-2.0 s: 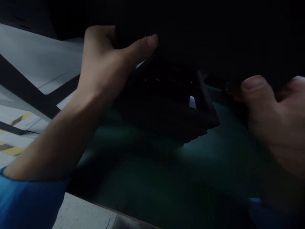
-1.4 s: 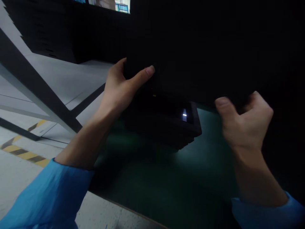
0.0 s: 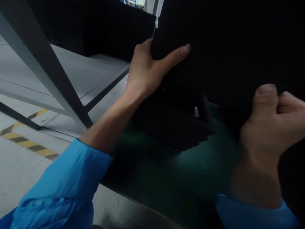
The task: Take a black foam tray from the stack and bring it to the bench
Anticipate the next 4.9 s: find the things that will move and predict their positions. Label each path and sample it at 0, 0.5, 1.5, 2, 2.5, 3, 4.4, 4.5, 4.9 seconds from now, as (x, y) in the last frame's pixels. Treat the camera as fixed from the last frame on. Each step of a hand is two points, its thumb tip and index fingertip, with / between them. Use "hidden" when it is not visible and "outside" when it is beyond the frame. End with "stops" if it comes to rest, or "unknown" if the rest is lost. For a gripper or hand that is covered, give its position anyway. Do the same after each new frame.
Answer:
stack of black foam trays: (226, 45) (231, 48) (255, 49) outside (279, 43) outside hidden hidden hidden
left hand: (190, 49)/(182, 47) (196, 57)/(186, 45) (198, 59)/(190, 52) (213, 58)/(196, 42) (209, 64)/(203, 48) (215, 60)/(202, 43) (241, 30)/(210, 28) (243, 33)/(211, 29) (248, 22)/outside

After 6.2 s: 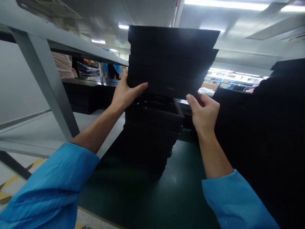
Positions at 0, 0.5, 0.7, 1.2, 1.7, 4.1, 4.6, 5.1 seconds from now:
stack of black foam trays: (169, 62) (168, 60) (171, 55) (174, 52) (174, 47) hidden (156, 52) (166, 50)
left hand: (147, 84)/(138, 78) (146, 75)/(136, 74) (149, 71)/(138, 68) (153, 62)/(143, 61) (155, 56)/(147, 57) unknown
right hand: (187, 95)/(189, 97) (192, 88)/(193, 88) (196, 80)/(196, 82) (201, 67)/(205, 75) (206, 60)/(211, 65) (222, 21)/(197, 26) (199, 57)/(191, 51) (196, 63)/(202, 48)

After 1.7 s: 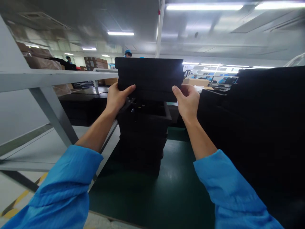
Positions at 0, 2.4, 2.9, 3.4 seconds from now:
stack of black foam trays: (149, 79) hidden (137, 79) (147, 73)
right hand: (172, 87)/(178, 88) (177, 63)/(163, 64) (168, 84)/(163, 78) (166, 88)/(170, 76)

